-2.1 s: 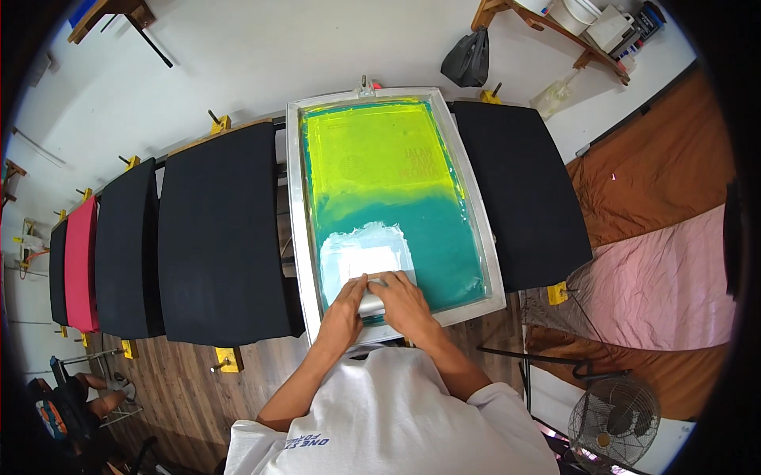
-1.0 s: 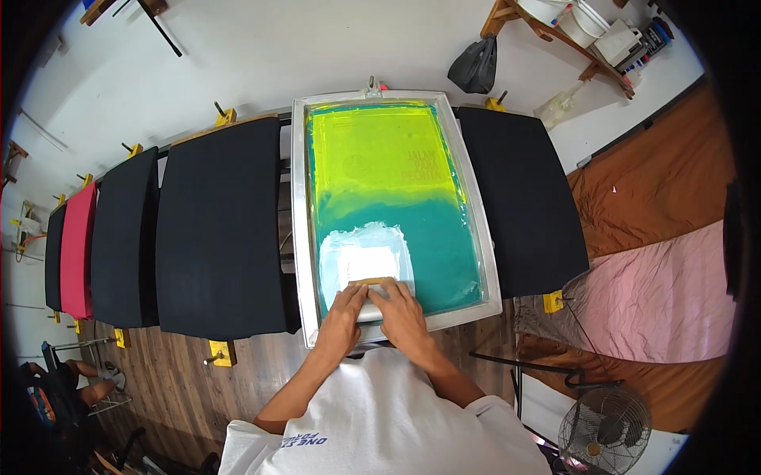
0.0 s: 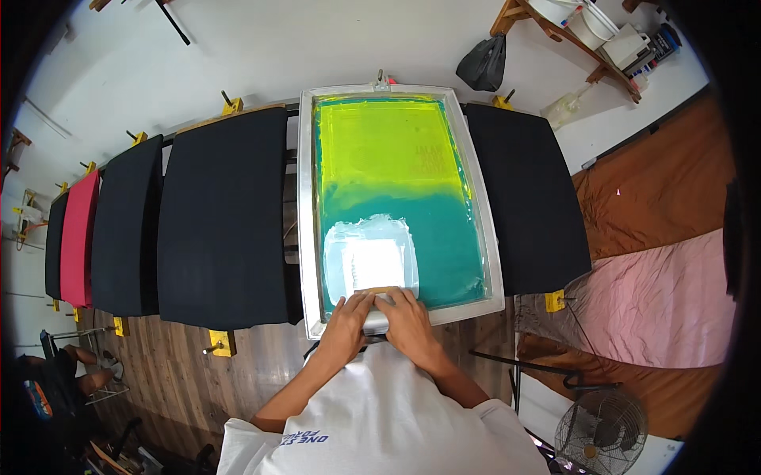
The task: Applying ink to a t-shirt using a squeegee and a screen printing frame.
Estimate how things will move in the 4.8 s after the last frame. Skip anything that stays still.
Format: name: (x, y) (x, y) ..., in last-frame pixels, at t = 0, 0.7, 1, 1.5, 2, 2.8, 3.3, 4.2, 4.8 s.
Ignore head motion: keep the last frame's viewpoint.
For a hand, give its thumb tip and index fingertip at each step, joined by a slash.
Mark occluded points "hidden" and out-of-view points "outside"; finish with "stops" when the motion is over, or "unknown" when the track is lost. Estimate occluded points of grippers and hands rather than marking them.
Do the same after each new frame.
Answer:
metal-handled squeegee: (376, 311) (372, 254) (373, 259) (378, 305) (378, 290) (375, 255) (380, 297) (354, 275) (388, 252)
left hand: (357, 330)/(371, 295) (352, 268)/(365, 242) (351, 273)/(367, 248) (354, 322)/(368, 290) (355, 309)/(369, 281) (354, 264)/(368, 246) (363, 311)/(372, 290) (335, 286)/(346, 269) (371, 262)/(380, 248)
right hand: (393, 319)/(379, 300) (392, 259)/(376, 246) (390, 266)/(375, 250) (401, 309)/(382, 293) (396, 300)/(383, 284) (390, 262)/(379, 244) (400, 309)/(386, 286) (373, 279)/(362, 265) (403, 259)/(394, 249)

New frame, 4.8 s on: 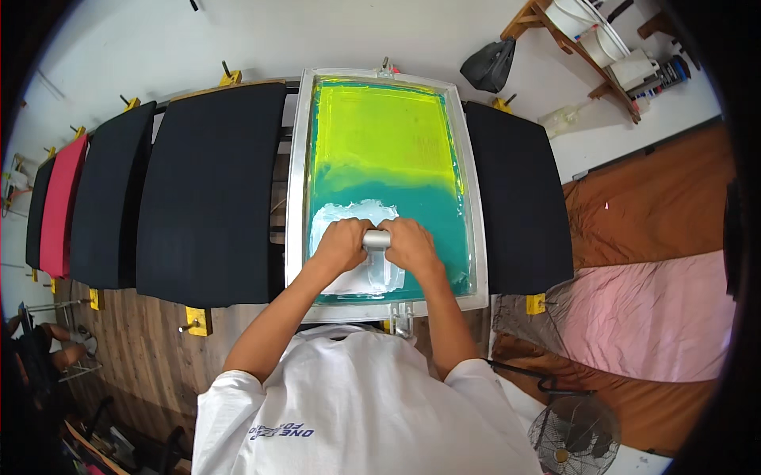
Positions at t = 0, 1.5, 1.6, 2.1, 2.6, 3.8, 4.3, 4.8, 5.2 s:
metal-handled squeegee: (377, 239) (355, 278) (361, 292) (357, 290) (361, 271) (362, 257) (352, 277) (362, 286) (364, 249)
left hand: (359, 248)/(369, 234) (334, 294)/(351, 271) (337, 305)/(357, 280) (331, 310)/(355, 281) (339, 290)/(358, 260) (348, 255)/(370, 247) (327, 289)/(353, 265) (339, 303)/(354, 279) (344, 257)/(364, 241)
right hand: (392, 247)/(383, 237) (371, 293)/(360, 271) (376, 305)/(365, 283) (372, 303)/(363, 283) (376, 279)/(367, 263) (376, 273)/(378, 256) (368, 291)/(361, 271) (381, 295)/(367, 279) (384, 260)/(376, 244)

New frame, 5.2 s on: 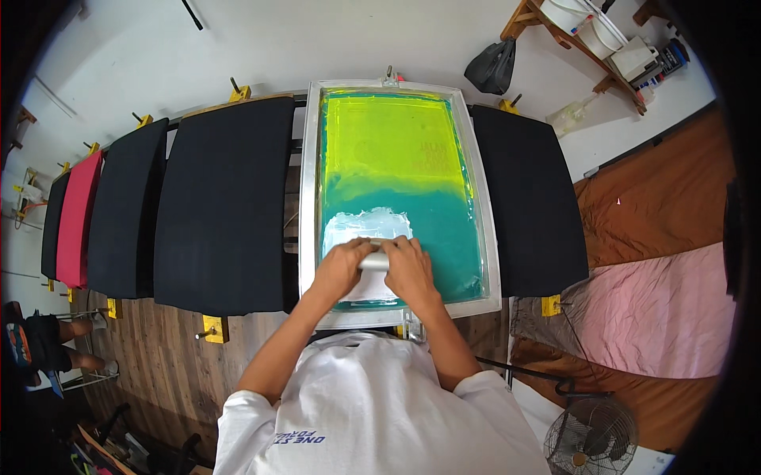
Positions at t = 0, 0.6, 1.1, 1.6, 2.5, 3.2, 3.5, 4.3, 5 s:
metal-handled squeegee: (375, 256) (371, 267) (375, 301) (378, 305) (381, 276) (380, 289) (372, 271) (375, 290) (375, 298)
left hand: (356, 265)/(374, 249) (350, 280)/(367, 260) (354, 320)/(372, 292) (361, 326)/(376, 295) (357, 294)/(377, 265) (358, 301)/(372, 279) (349, 288)/(363, 266) (352, 313)/(367, 287) (351, 320)/(364, 293)
right hand: (395, 267)/(387, 251) (392, 274)/(378, 258) (396, 309)/(382, 291) (398, 321)/(385, 294) (401, 284)/(387, 267) (398, 295)/(385, 278) (392, 284)/(375, 259) (392, 304)/(383, 284) (392, 308)/(380, 288)

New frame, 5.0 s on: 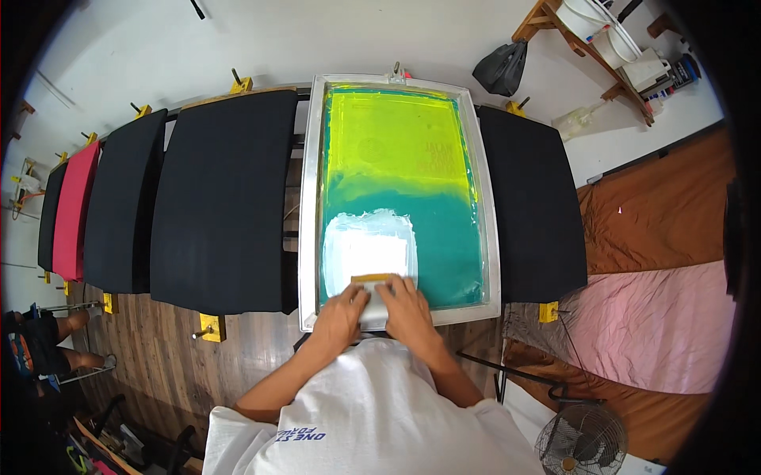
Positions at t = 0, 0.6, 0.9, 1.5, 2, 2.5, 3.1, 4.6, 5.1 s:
metal-handled squeegee: (375, 300) (374, 271) (373, 266) (373, 271) (373, 273) (375, 282) (377, 289) (377, 311) (379, 285)
left hand: (350, 322)/(364, 295) (354, 287)/(364, 261) (351, 282)/(367, 257) (352, 287)/(366, 262) (350, 288)/(367, 266) (354, 295)/(368, 272) (354, 304)/(372, 280) (355, 329)/(372, 300) (353, 298)/(374, 275)
right hand: (392, 311)/(380, 290) (388, 283)/(380, 261) (389, 280)/(376, 257) (386, 285)/(376, 264) (391, 285)/(378, 263) (390, 289)/(379, 272) (392, 299)/(379, 283) (394, 319)/(384, 300) (396, 290)/(384, 275)

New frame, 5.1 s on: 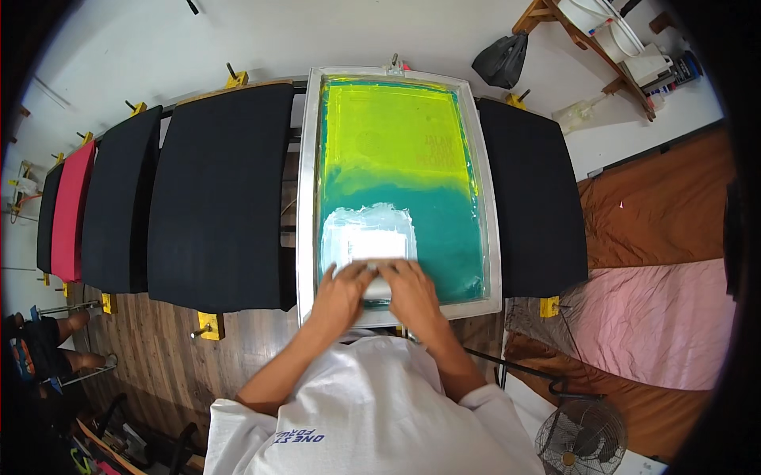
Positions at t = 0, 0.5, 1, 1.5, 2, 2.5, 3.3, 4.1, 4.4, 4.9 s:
metal-handled squeegee: (378, 281) (374, 266) (376, 281) (375, 297) (379, 309) (374, 257) (372, 271) (375, 308) (369, 245) (371, 306)
left hand: (352, 295)/(373, 270) (350, 283)/(370, 257) (352, 298)/(371, 272) (354, 310)/(371, 286) (355, 326)/(375, 301) (351, 270)/(370, 247) (351, 289)/(368, 262) (352, 325)/(369, 298) (348, 256)/(365, 236) (350, 316)/(367, 294)
right hand: (395, 286)/(383, 271) (390, 275)/(380, 258) (391, 287)/(383, 271) (393, 303)/(384, 285) (396, 317)/(383, 299) (390, 266)/(380, 250) (390, 280)/(377, 264) (394, 319)/(379, 297) (386, 251)/(374, 236) (388, 309)/(378, 294)

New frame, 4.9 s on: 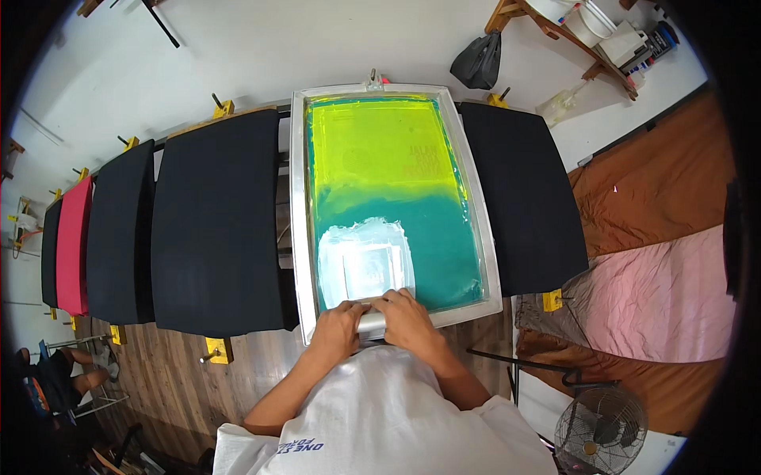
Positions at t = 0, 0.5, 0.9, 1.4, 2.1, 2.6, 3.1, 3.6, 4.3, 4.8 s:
metal-handled squeegee: (372, 318) (374, 307) (364, 273) (356, 271) (363, 268) (372, 297) (381, 308) (380, 306) (373, 308) (369, 308)
left hand: (353, 330)/(366, 307) (351, 331)/(367, 299) (342, 294)/(359, 269) (342, 287)/(356, 265) (342, 277)/(360, 258) (350, 309)/(366, 289) (352, 316)/(366, 296) (352, 317)/(366, 297) (342, 326)/(361, 301) (342, 325)/(360, 300)
right hand: (389, 320)/(377, 306) (390, 318)/(375, 300) (382, 282)/(370, 266) (378, 277)/(367, 265) (381, 273)/(371, 259) (389, 304)/(380, 287) (404, 327)/(408, 290) (423, 331)/(416, 332) (413, 341)/(416, 345) (412, 341)/(413, 345)

